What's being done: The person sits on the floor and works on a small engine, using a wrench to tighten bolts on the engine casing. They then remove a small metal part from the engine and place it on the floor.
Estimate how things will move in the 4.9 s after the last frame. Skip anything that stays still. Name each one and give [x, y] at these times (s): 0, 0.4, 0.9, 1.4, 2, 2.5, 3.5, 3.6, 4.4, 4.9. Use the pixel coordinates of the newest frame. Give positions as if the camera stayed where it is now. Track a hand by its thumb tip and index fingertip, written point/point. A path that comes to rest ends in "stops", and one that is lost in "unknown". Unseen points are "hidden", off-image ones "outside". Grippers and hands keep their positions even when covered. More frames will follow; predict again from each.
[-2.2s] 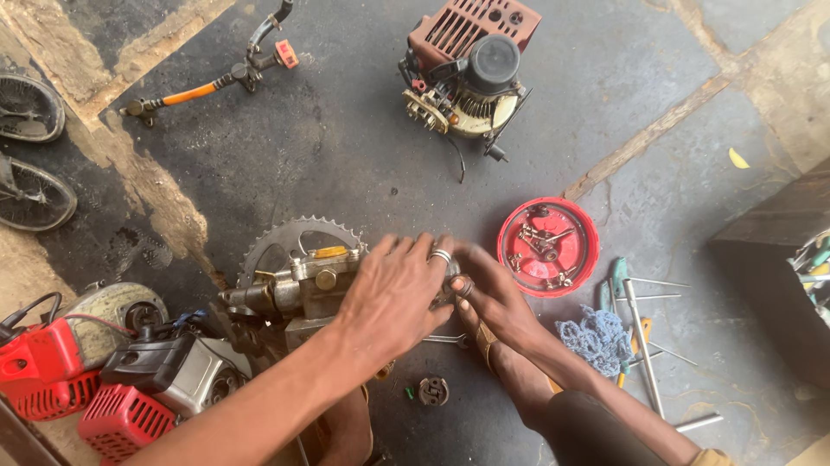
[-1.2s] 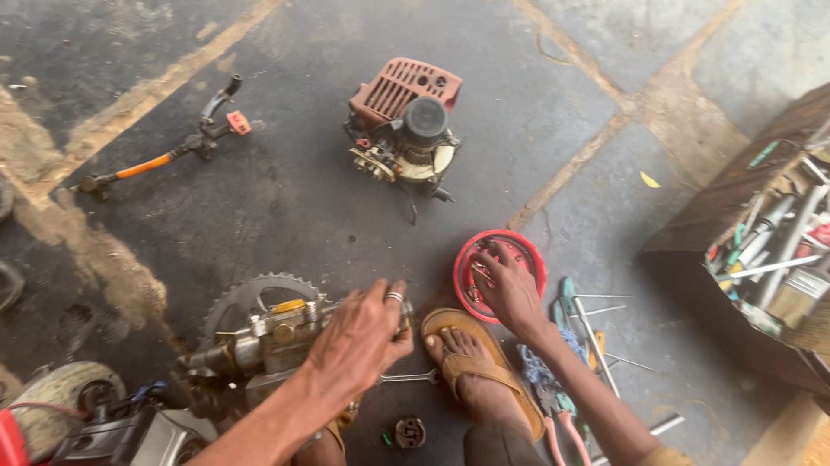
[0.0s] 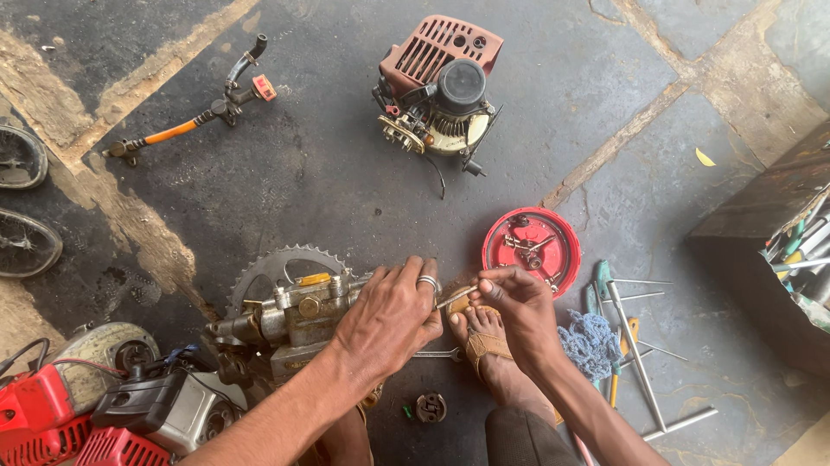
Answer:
long steel bolt: [456, 296] [457, 297] [452, 303] [455, 303] [456, 303] [455, 304] [443, 311] [444, 310] [464, 303] [473, 301]
left hand: [426, 308]/[423, 269] [428, 309]/[423, 269] [431, 315]/[427, 265] [406, 322]/[426, 261] [410, 325]/[429, 276] [416, 324]/[433, 277] [411, 328]/[421, 267] [412, 338]/[425, 263] [414, 291]/[404, 279] [401, 262]/[395, 259]
right hand: [482, 285]/[481, 278] [482, 289]/[482, 280] [471, 297]/[474, 308] [476, 300]/[470, 311] [475, 299]/[471, 314] [475, 300]/[462, 301] [452, 307]/[459, 324] [458, 308]/[459, 313] [471, 307]/[465, 301] [477, 300]/[472, 299]

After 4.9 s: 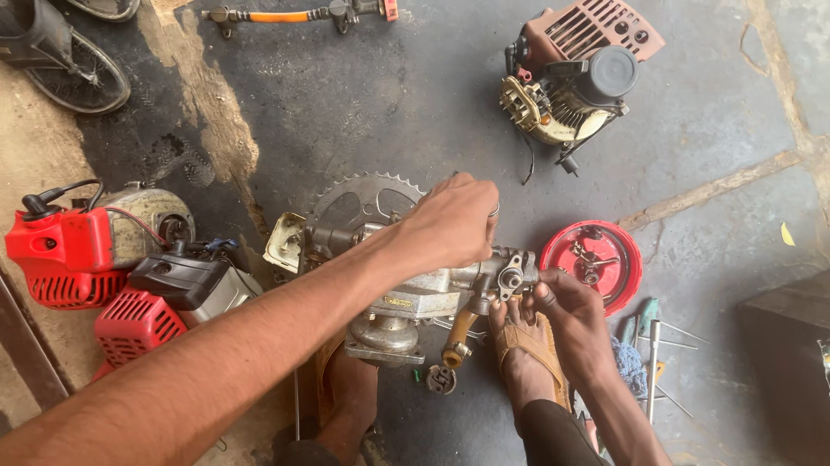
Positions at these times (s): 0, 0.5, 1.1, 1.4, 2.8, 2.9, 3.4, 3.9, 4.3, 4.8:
long steel bolt: [529, 289] [524, 291] [523, 290] [525, 292] [517, 287] stops
left hand: [484, 226]/[479, 221] [475, 242]/[480, 243] [461, 272]/[478, 252] [467, 254]/[481, 250] [457, 291]/[487, 249] [453, 285]/[489, 251] [455, 278]/[495, 248] [450, 281]/[494, 250] [451, 279]/[489, 247] [449, 285]/[487, 253]
right hand: [535, 289]/[528, 286] [532, 294]/[529, 290] [529, 294]/[522, 292] [532, 301]/[524, 297] [524, 281]/[514, 302] [531, 279]/[516, 299] [521, 291]/[516, 308] [526, 302]/[523, 299] [526, 311]/[531, 293] [527, 293]/[529, 269]

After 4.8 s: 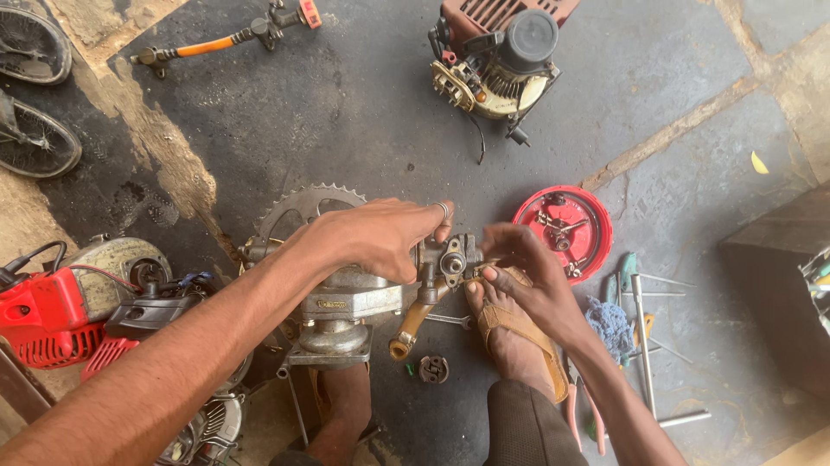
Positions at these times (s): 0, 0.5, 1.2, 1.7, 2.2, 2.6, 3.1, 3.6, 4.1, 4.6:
left hand: [400, 278]/[434, 240] [406, 277]/[435, 235] [427, 323]/[455, 218] [443, 302]/[449, 225] [443, 298]/[450, 224] [442, 297]/[448, 223] [440, 300]/[445, 225] [441, 306]/[448, 227] stops
right hand: [481, 272]/[482, 247] [472, 266]/[459, 240] [472, 263]/[463, 241] [491, 268]/[493, 256] [479, 269]/[483, 272] [481, 273]/[484, 278] [480, 275]/[483, 283] [479, 284]/[486, 276] [476, 276]/[478, 274] [473, 271]/[476, 275]

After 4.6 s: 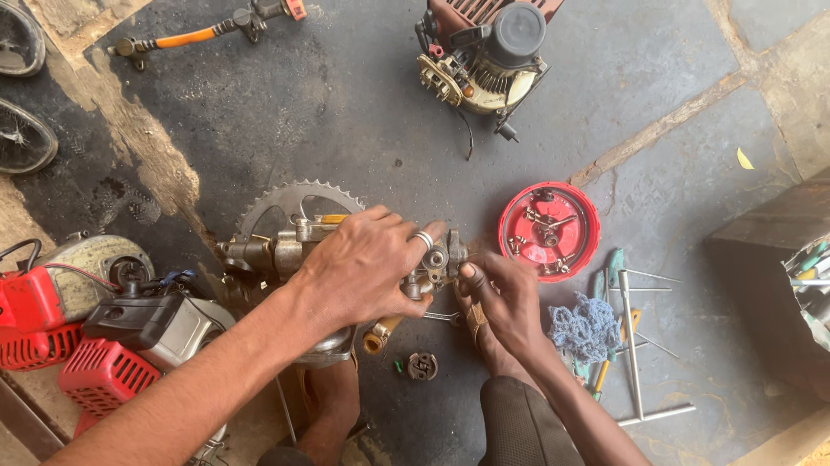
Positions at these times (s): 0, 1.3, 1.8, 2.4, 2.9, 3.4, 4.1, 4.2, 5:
left hand: [428, 305]/[433, 223] [428, 306]/[434, 223] [427, 305]/[434, 224] [429, 304]/[434, 223] [430, 304]/[432, 225] [428, 306]/[434, 224] [414, 313]/[414, 213] [411, 312]/[397, 225] [395, 235]/[401, 234]
right hand: [461, 268]/[463, 272] [462, 273]/[463, 282] [470, 277]/[471, 275] [461, 270]/[462, 285] [464, 278]/[465, 281] [466, 278]/[464, 278] [442, 275]/[445, 236] [441, 273]/[445, 237] [455, 244]/[443, 241]

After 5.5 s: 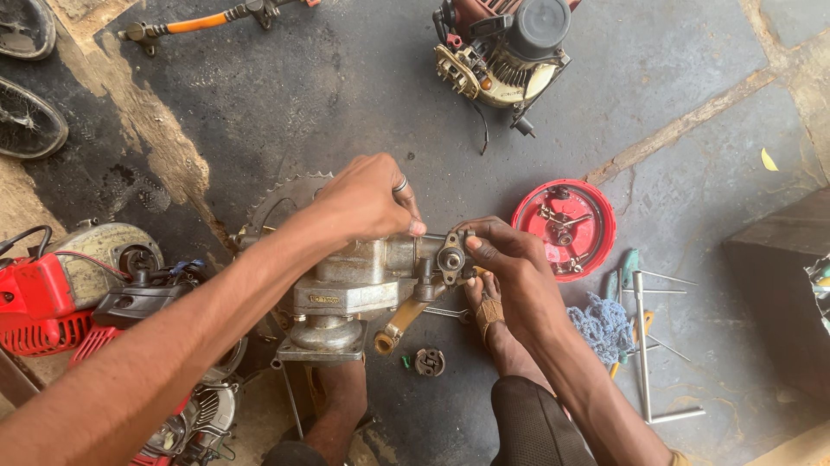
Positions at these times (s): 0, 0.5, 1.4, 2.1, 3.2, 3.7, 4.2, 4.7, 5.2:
long steel bolt: [577, 221] [577, 221] hidden [558, 213] [499, 239] [484, 241] [477, 240] [475, 239] hidden
left hand: [417, 233]/[412, 222] [452, 268]/[421, 251] [477, 284]/[467, 213] [473, 290]/[457, 226] [480, 226]/[456, 225] [475, 236]/[463, 233] [437, 234]/[431, 244] [416, 237]/[412, 231] [444, 294]/[413, 231]
right hand: [470, 243]/[455, 239] [470, 244]/[457, 238] [535, 214]/[534, 190] [567, 214]/[571, 195] [528, 246]/[525, 237] [486, 248]/[485, 248] [483, 245]/[483, 239] [477, 235]/[483, 242] [475, 213]/[492, 258]

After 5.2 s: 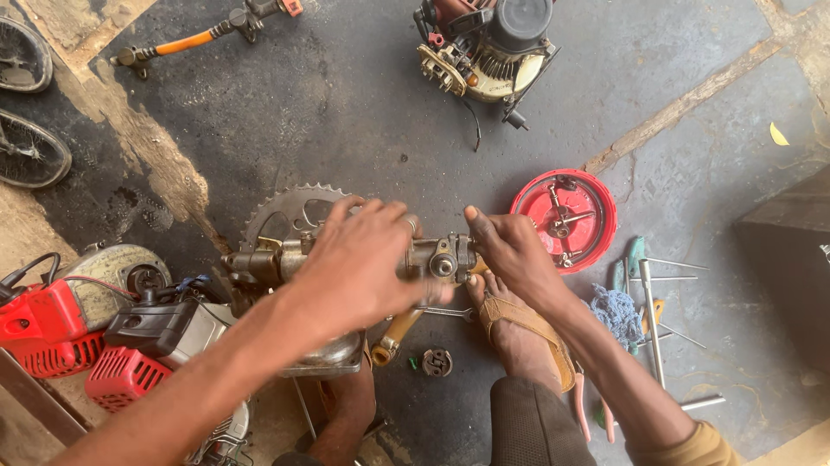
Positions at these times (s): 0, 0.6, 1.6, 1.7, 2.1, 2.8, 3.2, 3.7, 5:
left hand: [440, 295]/[407, 233] [430, 290]/[403, 226] [423, 282]/[404, 238] [438, 281]/[417, 222] [434, 283]/[414, 228] [426, 280]/[410, 237] stops
right hand: [468, 211]/[490, 255] [477, 246]/[478, 238] [471, 221]/[489, 243] [476, 235]/[485, 239] [476, 232]/[492, 237] [470, 223]/[484, 237] [471, 227]/[482, 235] [474, 227]/[484, 236] [469, 233]/[479, 230]

